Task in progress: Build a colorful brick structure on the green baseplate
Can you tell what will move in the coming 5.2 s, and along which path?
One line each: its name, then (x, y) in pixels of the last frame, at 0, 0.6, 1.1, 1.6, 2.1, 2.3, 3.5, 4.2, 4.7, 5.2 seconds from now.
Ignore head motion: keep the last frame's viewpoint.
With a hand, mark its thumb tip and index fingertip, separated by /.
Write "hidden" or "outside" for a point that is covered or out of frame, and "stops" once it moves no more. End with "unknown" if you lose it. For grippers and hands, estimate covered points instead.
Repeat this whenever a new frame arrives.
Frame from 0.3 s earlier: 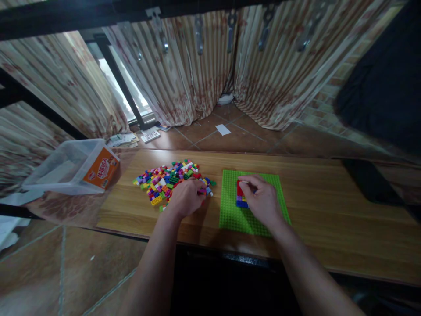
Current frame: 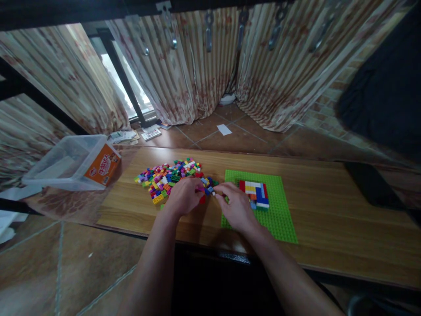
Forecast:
small pale blue brick: hidden (210, 191) (248, 195) stops
left hand: (200, 192)/(203, 193) (198, 186)/(203, 187) (231, 192)/(236, 190) (238, 197)/(243, 198) (239, 198)/(243, 200) (239, 197)/(242, 199) (240, 203)/(245, 198) (182, 171)/(187, 169) (178, 173)/(181, 169) (188, 176)/(193, 173)
right hand: (219, 193)/(212, 191) (213, 193)/(206, 189) (251, 196)/(244, 181) (249, 198)/(242, 194) (253, 191)/(249, 189) (258, 186)/(259, 178) (251, 191)/(254, 180) (217, 194)/(210, 192) (206, 195)/(202, 188) (208, 191)/(204, 190)

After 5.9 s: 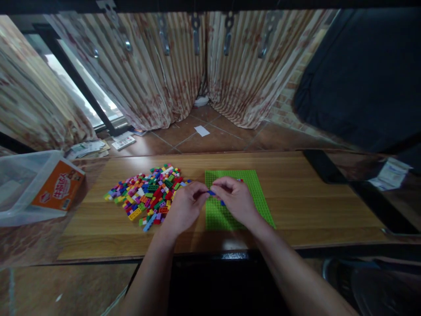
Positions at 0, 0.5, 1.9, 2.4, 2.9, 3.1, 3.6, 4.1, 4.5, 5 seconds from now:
small dark blue brick: (211, 192) (223, 197) stops
left hand: (208, 195)/(210, 197) (220, 200)/(222, 201) (226, 201)/(223, 201) (226, 201)/(221, 200) (227, 201)/(223, 199) (226, 201)/(224, 199) (225, 202)/(224, 200) (216, 201)/(221, 199) (186, 205)/(191, 203) (178, 209)/(189, 204)
right hand: (214, 186)/(214, 187) (250, 165)/(246, 170) (244, 170)/(240, 174) (229, 184)/(232, 177) (234, 180)/(234, 176) (231, 185)/(232, 177) (226, 190)/(230, 178) (227, 189)/(230, 178) (235, 176)/(236, 174) (233, 180)/(234, 176)

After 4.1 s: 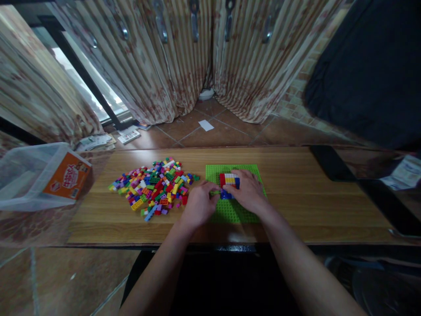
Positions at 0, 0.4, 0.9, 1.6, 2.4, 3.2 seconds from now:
left hand: (216, 195)/(220, 193) (186, 198)/(191, 196) (178, 201)/(189, 197) (183, 184)/(186, 176) (177, 178)/(181, 175) (225, 188)/(228, 178)
right hand: (226, 184)/(231, 172) (235, 171)/(237, 168) (233, 174)/(235, 171) (233, 174)/(234, 172) (239, 171)/(238, 169) (226, 185)/(221, 182)

